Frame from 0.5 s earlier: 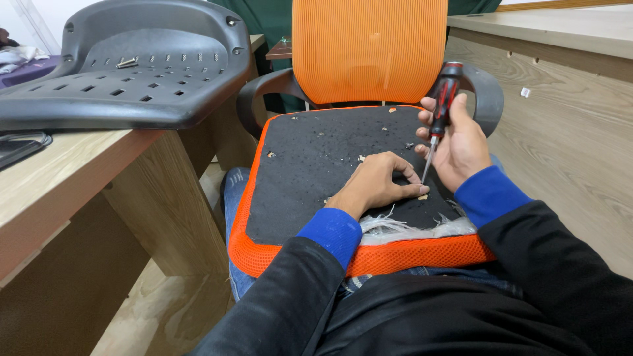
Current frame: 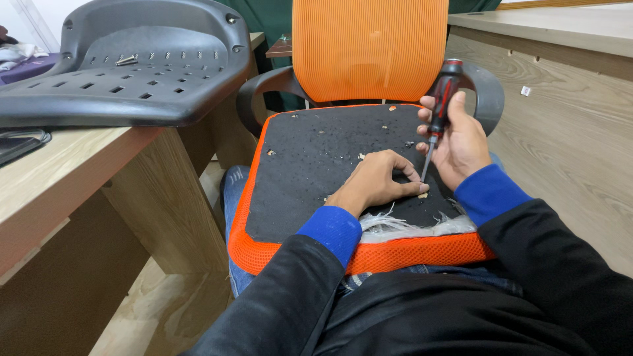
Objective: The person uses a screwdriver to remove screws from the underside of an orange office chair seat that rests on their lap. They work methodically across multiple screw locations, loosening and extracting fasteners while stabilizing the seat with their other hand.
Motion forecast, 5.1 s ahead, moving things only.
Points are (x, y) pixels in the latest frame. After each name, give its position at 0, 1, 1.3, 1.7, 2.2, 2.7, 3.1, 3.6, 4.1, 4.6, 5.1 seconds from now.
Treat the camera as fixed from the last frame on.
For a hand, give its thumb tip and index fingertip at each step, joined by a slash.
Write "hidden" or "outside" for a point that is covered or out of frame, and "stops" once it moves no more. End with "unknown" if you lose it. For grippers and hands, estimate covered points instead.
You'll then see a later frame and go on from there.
right hand: (460, 92)/(426, 101) (442, 97)/(433, 104) (424, 120)/(430, 100) (453, 91)/(426, 99) (454, 95)/(430, 99) (445, 99)/(426, 101) (453, 99)/(422, 106) (446, 98)/(424, 103) stops

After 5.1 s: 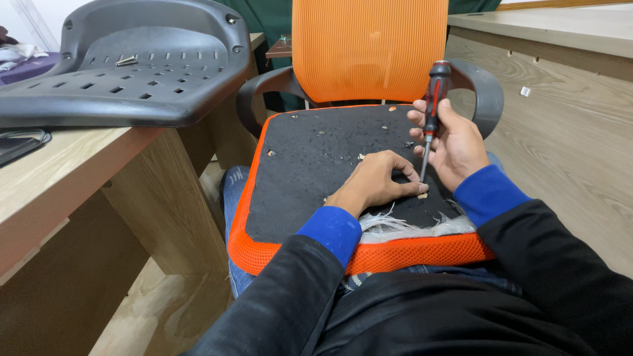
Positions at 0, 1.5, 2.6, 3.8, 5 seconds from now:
left hand: (423, 192)/(414, 184) (423, 192)/(415, 184) (409, 177)/(395, 157) stops
right hand: (445, 101)/(420, 106) (438, 100)/(419, 109) (433, 101)/(427, 105) (456, 95)/(419, 103) (454, 95)/(424, 107)

